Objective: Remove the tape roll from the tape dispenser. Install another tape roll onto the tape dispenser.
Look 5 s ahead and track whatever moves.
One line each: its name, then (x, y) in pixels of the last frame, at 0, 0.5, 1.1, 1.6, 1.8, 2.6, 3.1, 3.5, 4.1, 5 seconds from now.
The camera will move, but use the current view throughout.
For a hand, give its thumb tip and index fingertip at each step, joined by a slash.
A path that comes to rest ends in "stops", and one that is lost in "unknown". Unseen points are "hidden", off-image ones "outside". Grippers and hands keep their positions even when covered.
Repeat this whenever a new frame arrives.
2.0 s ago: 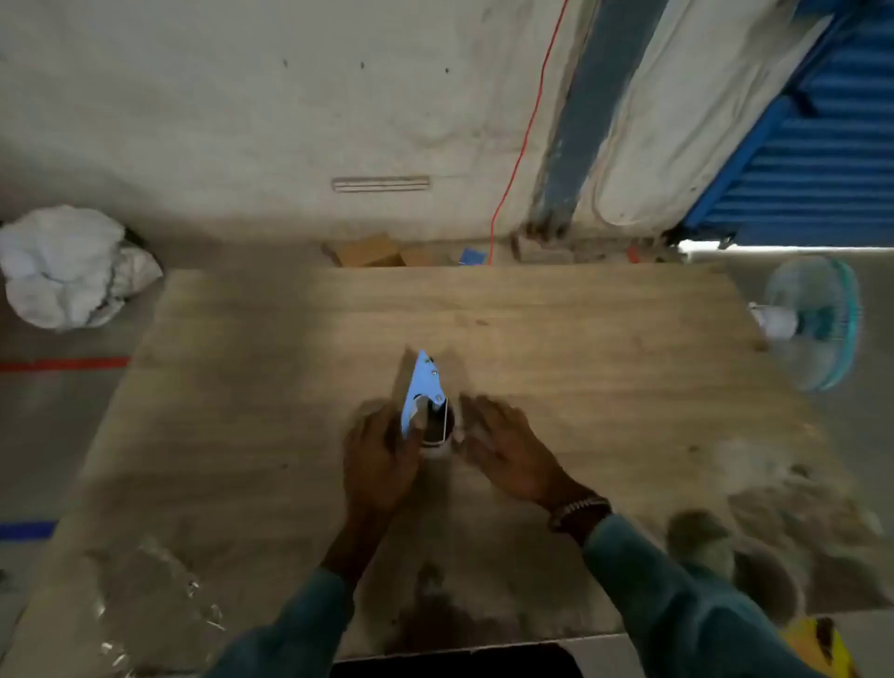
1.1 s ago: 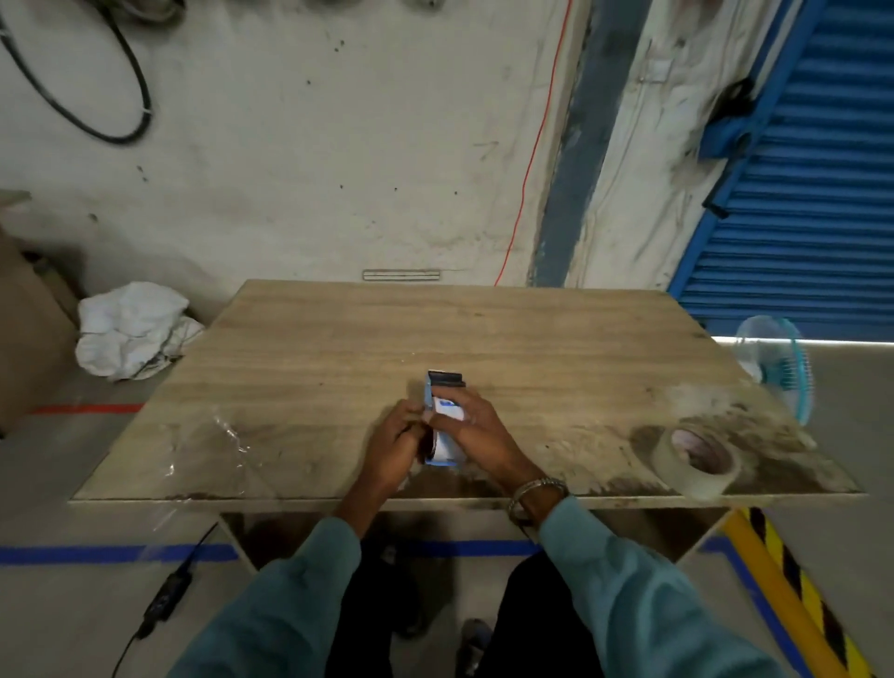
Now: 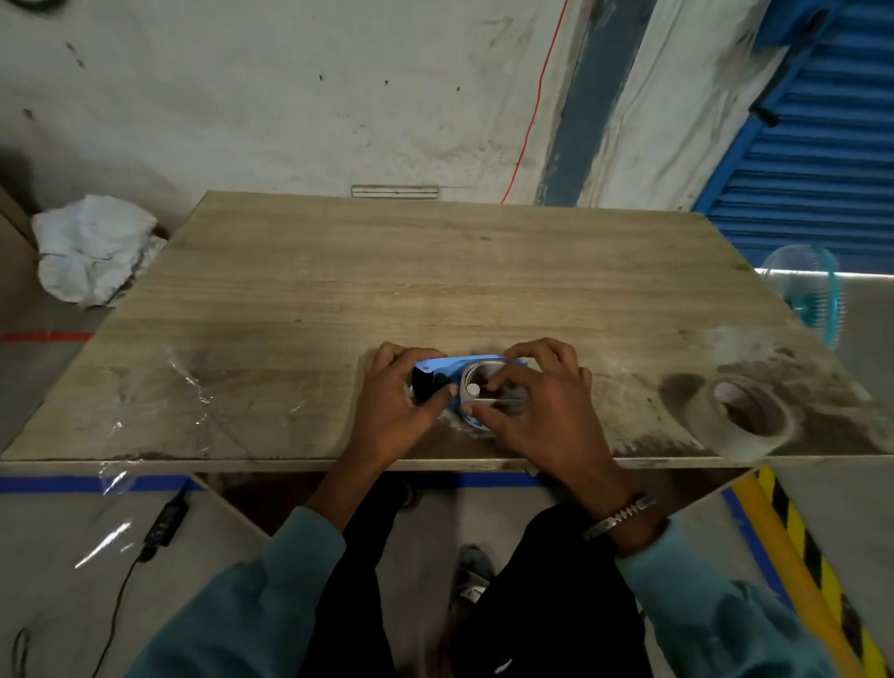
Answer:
blue tape dispenser: (453, 380) (465, 368) (460, 366) (463, 369) (465, 368) (466, 369) (456, 366) (453, 362) (468, 359) (463, 363)
nearly empty tape roll: (489, 393) (499, 388) (493, 388) (566, 317) (588, 348) (599, 354) stops
full clear tape roll: (740, 418) (740, 418) (740, 418) (740, 418) (740, 418) (730, 402) (520, 363) (500, 372) (503, 381) (512, 376)
left hand: (451, 390)/(442, 358) (451, 395)/(445, 357) (455, 389)/(438, 352) (455, 387)/(440, 347) (457, 387)/(443, 348) (459, 391)/(443, 349) (462, 392)/(445, 349) (454, 390)/(447, 352) (432, 372)/(437, 349) (417, 367)/(434, 359)
right hand: (472, 408)/(492, 392) (488, 417)/(490, 387) (465, 420)/(495, 347) (535, 336)/(590, 278) (560, 365)/(604, 318) (701, 425)/(716, 392) (506, 410)/(511, 374) (482, 420)/(485, 382) (471, 419)/(526, 316) (537, 411)/(510, 332)

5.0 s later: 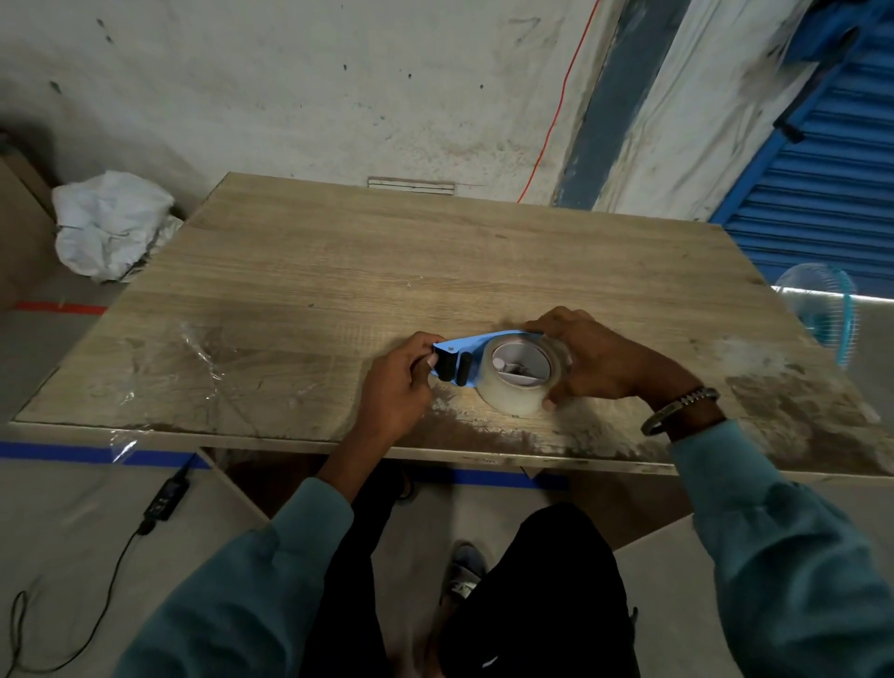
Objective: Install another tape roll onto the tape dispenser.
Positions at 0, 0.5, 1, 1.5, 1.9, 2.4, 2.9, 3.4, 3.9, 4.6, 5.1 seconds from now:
full clear tape roll: (520, 373) (512, 372) (514, 376) (513, 375) (506, 376) (501, 385) (505, 383) (521, 393) stops
left hand: (426, 358)/(444, 351) (463, 396)/(472, 353) (466, 377)/(471, 355) (464, 408)/(459, 399) (457, 392)/(464, 374) (445, 384)/(450, 383) (403, 379)/(412, 382) (401, 398)/(405, 397) (476, 357)/(462, 350) (469, 345)/(463, 346) (459, 349)/(451, 351)
right hand: (543, 409)/(521, 330) (515, 416)/(508, 325) (512, 416)/(511, 325) (517, 418)/(514, 326) (484, 415)/(495, 318) (506, 378)/(493, 345) (510, 370)/(497, 342) (522, 376)/(507, 350) stops

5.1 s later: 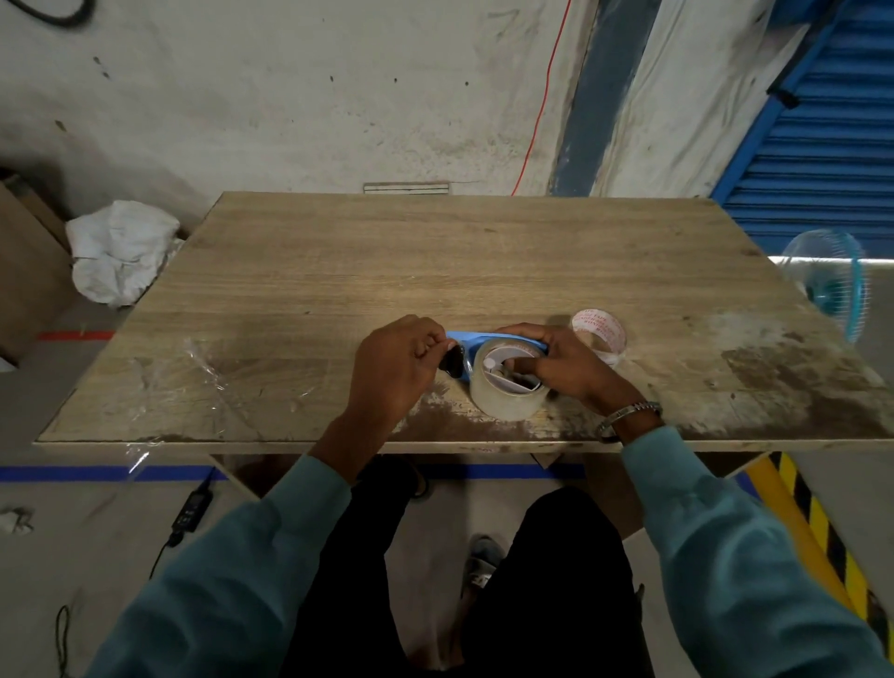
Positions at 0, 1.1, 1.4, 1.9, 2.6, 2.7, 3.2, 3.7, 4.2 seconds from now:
blue tape dispenser: (476, 348) (458, 348) (457, 351) (458, 355) (463, 355) (466, 354) (461, 358) stops
full clear tape roll: (507, 379) (493, 389) (497, 392) (504, 394) (496, 381) (498, 380) (496, 380) (483, 392) (486, 385)
left hand: (448, 343)/(441, 346) (446, 347)/(433, 341) (447, 355)/(437, 336) (446, 366)/(434, 348) (435, 367)/(436, 334) (427, 367)/(431, 335) (398, 370)/(414, 356) (384, 363)/(414, 346) (369, 379)/(394, 363)
right hand: (512, 363)/(497, 339) (455, 367)/(470, 353) (471, 347)/(466, 348) (467, 360)/(474, 345) (477, 423)/(491, 327) (481, 420)/(494, 332) (485, 417)/(496, 336) (460, 420)/(488, 350) (450, 402)/(496, 346)

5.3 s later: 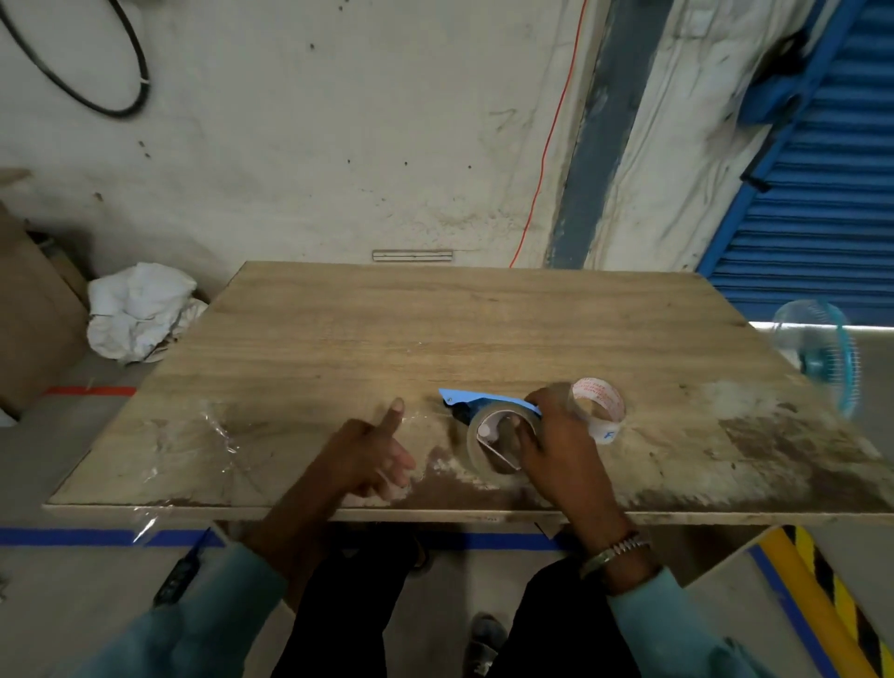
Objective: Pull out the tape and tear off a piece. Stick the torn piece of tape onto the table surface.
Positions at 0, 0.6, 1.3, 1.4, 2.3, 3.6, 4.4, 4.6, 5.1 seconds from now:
blue tape dispenser: (483, 410) (465, 438) (467, 493) (474, 501) (503, 600) (482, 599) (476, 616) (494, 628) (523, 418)
full clear tape roll: (501, 440) (457, 475) (458, 531) (461, 541) (498, 666) outside outside outside hidden
strip of clear tape: hidden (421, 360) (423, 357) (431, 362) (460, 424) (462, 440) (450, 429) stops
left hand: (399, 396)/(407, 462) (436, 366)/(448, 381) (441, 371)/(430, 370) (445, 375)/(433, 375) (466, 406)/(432, 396) (455, 398)/(447, 390) (442, 407)/(441, 397) (435, 407)/(438, 404) (441, 412)/(444, 407)
right hand: (514, 421)/(522, 411) (439, 497)/(470, 464) (465, 487)/(455, 497) (472, 493)/(460, 498) (485, 575)/(484, 588) (464, 575)/(463, 601) (461, 574)/(464, 626) (479, 588)/(480, 627) (521, 412)/(535, 427)

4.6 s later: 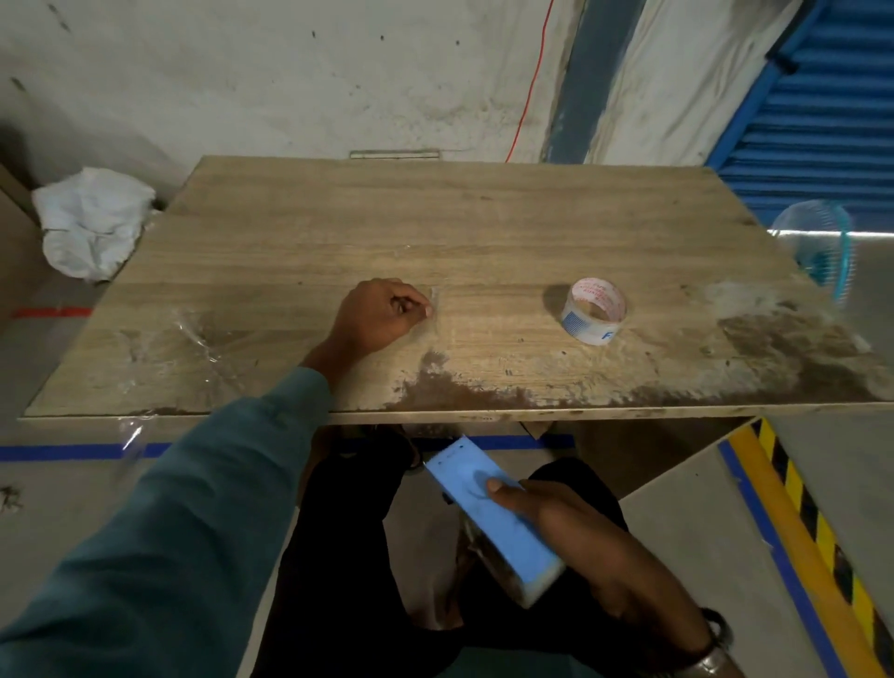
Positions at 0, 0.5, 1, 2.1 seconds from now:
blue tape dispenser: (492, 513) (523, 315) (493, 261) (506, 280)
full clear tape roll: (506, 570) hidden hidden (537, 289)
strip of clear tape: (437, 330) (441, 334) (435, 331) (255, 341)
left hand: (427, 312)/(429, 308) (433, 315)/(437, 311) (430, 321)/(427, 310) (194, 302)/(199, 289)
right hand: (477, 479)/(478, 513) (520, 308)/(534, 326) (496, 285)/(516, 273) (304, 344)/(304, 345)

